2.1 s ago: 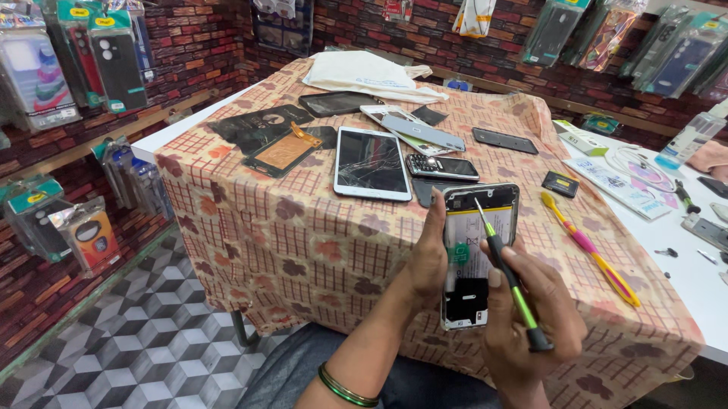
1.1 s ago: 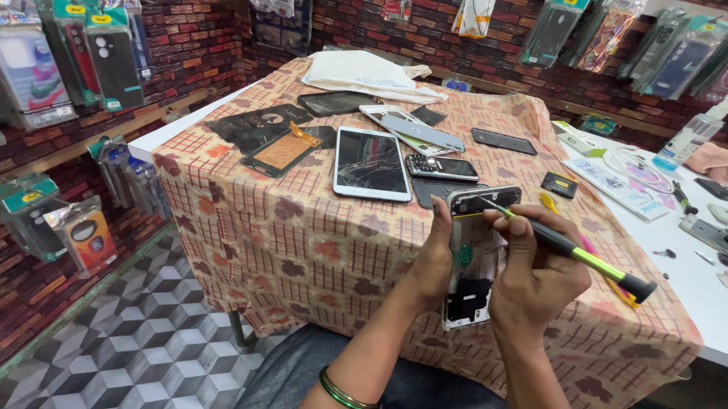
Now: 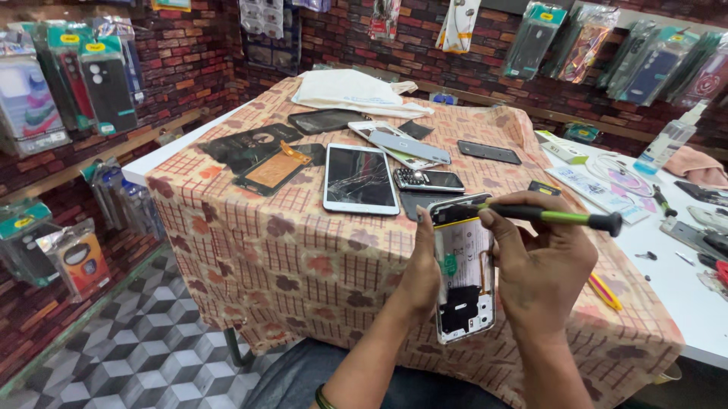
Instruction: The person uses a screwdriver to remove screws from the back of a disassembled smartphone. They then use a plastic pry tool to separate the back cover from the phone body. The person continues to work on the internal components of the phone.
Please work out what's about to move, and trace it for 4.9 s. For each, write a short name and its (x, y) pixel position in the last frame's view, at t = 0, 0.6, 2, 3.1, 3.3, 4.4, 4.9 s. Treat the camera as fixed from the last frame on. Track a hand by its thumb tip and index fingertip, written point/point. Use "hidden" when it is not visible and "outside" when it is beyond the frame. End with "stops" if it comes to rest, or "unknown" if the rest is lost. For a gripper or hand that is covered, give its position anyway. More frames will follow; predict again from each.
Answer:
opened smartphone with exposed battery: (464, 267) (470, 275) (467, 298) (466, 299) (467, 298) (475, 311) (467, 312)
black and green screwdriver: (539, 214) (531, 163) (505, 195) (479, 189) (491, 183) (482, 214) (489, 235)
left hand: (419, 211)/(484, 218) (426, 210)/(493, 222) (408, 236)/(486, 242) (410, 238)/(471, 237) (409, 235)/(494, 262) (411, 268)/(474, 261) (406, 268)/(478, 271)
right hand: (484, 210)/(502, 199) (493, 168)/(495, 183) (492, 188)/(506, 195) (455, 187)/(467, 189) (472, 178)/(487, 184) (477, 199)/(497, 199) (481, 242)/(485, 233)

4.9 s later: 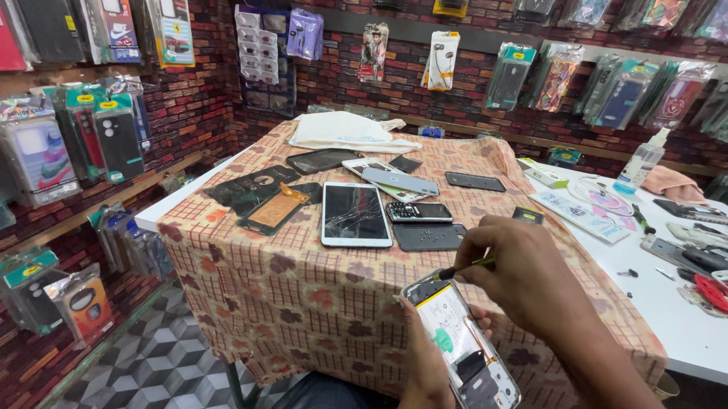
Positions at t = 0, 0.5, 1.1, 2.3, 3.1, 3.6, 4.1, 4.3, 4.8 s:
black and green screwdriver: (469, 267) (473, 287) (475, 291) (468, 291) (453, 284) (455, 288) (450, 286) (448, 287) (459, 284)
left hand: (399, 300)/(466, 299) (399, 303)/(468, 308) (399, 304)/(466, 303) (395, 302)/(460, 298) (394, 303)/(465, 306) (395, 301)/(469, 313) (395, 297)/(466, 298) (401, 301)/(459, 287) (402, 305)/(444, 284)
right hand: (462, 274)/(466, 265) (460, 281)/(479, 276) (459, 295)/(474, 276) (452, 300)/(469, 280) (476, 307)/(450, 277) (469, 311)/(455, 280) (475, 303)/(454, 279) (458, 294)/(466, 286) (459, 282)/(446, 269)

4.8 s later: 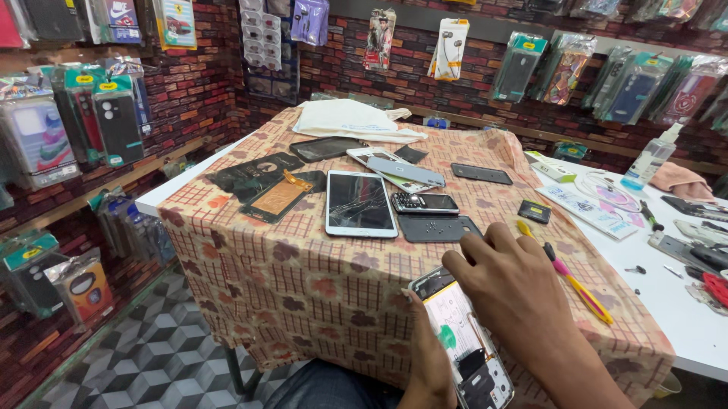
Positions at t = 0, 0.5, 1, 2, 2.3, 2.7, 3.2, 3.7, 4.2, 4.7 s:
black and green screwdriver: (469, 277) (479, 274) (462, 274) (458, 271) (468, 278) (482, 286) (498, 297) (507, 259) (491, 261) (485, 255)
left hand: (410, 297)/(451, 277) (408, 295)/(465, 296) (411, 294)/(450, 278) (413, 291)/(455, 277) (402, 287)/(472, 300) (402, 289)/(468, 296) (400, 291)/(462, 290) (406, 291)/(463, 285) (405, 292)/(453, 280) (404, 289)/(448, 275)
right hand: (470, 275)/(457, 261) (455, 282)/(467, 277) (440, 277)/(446, 275) (433, 272)/(440, 260) (474, 261)/(466, 249) (478, 297)/(451, 263) (485, 290)/(478, 257) (483, 267)/(474, 264) (463, 269)/(455, 261) (454, 265)/(451, 260)

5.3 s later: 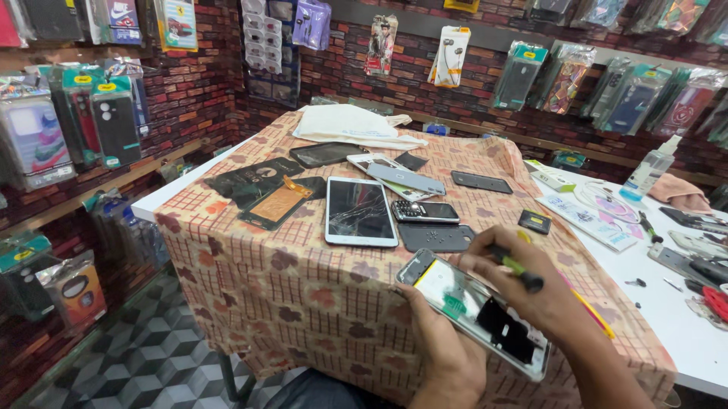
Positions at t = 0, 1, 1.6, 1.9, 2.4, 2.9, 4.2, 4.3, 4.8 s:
opened smartphone with exposed battery: (475, 312) (470, 288) (474, 282) stops
black and green screwdriver: (507, 262) (499, 277) (498, 269) (516, 247) (468, 239) (471, 228) (467, 229) stops
left hand: (402, 289)/(435, 257) (425, 304)/(417, 266) (430, 291)/(417, 263) (428, 296)/(419, 259) (428, 289)/(423, 246) (433, 228)/(437, 225) (428, 236)/(433, 219) (430, 232)/(436, 216) (475, 223)/(485, 207)
right hand: (470, 265)/(471, 259) (478, 316)/(477, 277) (481, 307)/(471, 270) (512, 252)/(481, 242) (452, 255)/(450, 248) (453, 241)/(447, 242) (448, 244)/(445, 245) (448, 245)/(445, 244) (449, 245)/(441, 241)

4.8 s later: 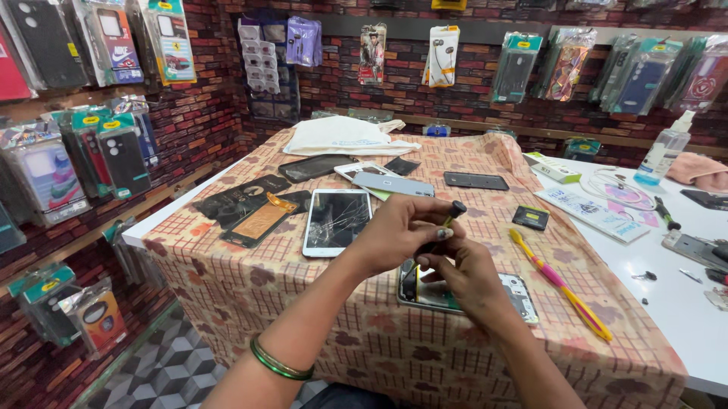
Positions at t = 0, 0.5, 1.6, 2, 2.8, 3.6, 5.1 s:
black and green screwdriver: (438, 234) (419, 226) (424, 234) (426, 231) (435, 235) (479, 225) (488, 225)
left hand: (445, 232)/(457, 214) (443, 230)/(432, 223) (432, 240)/(433, 218) (436, 228)/(434, 220) (432, 226)/(427, 220) (395, 276)/(400, 272) (419, 231)/(412, 220)
right hand: (427, 256)/(419, 251) (413, 269)/(417, 253) (405, 267)/(408, 267) (409, 263)/(409, 264) (419, 260)/(417, 241) (453, 236)/(453, 232) (463, 233)/(462, 233)

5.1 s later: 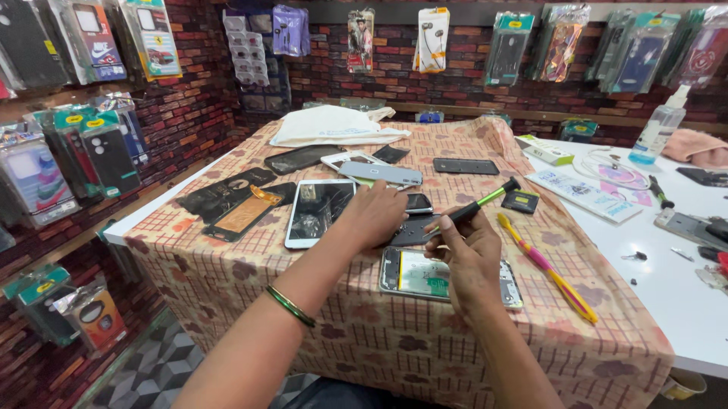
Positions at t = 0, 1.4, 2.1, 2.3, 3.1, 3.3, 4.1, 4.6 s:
black and green screwdriver: (469, 209) (305, 222) (350, 211) (352, 215) (349, 252) (373, 287) (375, 294) (375, 294)
yellow and pink toothbrush: (543, 262) (543, 262) (543, 262) (525, 256) (519, 252) (477, 274) (487, 308) (474, 326)
left hand: (403, 219)/(396, 208) (327, 218)/(329, 208) (340, 236)/(361, 207) (342, 232)/(346, 211) (385, 242)/(346, 257) (388, 292)/(381, 265) (403, 308)/(387, 264) (401, 307)/(385, 265)
right hand: (443, 218)/(442, 219) (493, 206)/(476, 209) (459, 273)/(466, 244) (520, 244)/(527, 238) (535, 253)/(536, 237) (509, 269)/(503, 257) (494, 300)/(482, 275) (480, 320)/(469, 286)

